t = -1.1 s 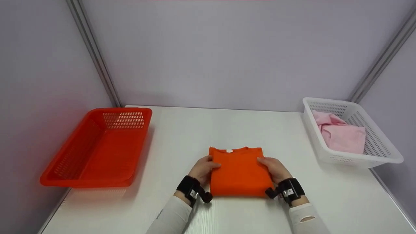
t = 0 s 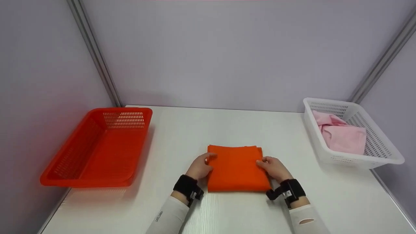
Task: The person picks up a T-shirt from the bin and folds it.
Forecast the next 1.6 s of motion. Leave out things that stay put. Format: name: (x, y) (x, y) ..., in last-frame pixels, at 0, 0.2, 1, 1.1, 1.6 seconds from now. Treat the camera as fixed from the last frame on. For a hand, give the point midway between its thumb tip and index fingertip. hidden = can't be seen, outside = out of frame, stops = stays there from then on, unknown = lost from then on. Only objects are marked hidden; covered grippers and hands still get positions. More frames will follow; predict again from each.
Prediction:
left hand: (213, 162) (213, 166) (232, 185) (232, 187) unknown
right hand: (257, 165) (258, 169) (235, 178) (237, 184) unknown

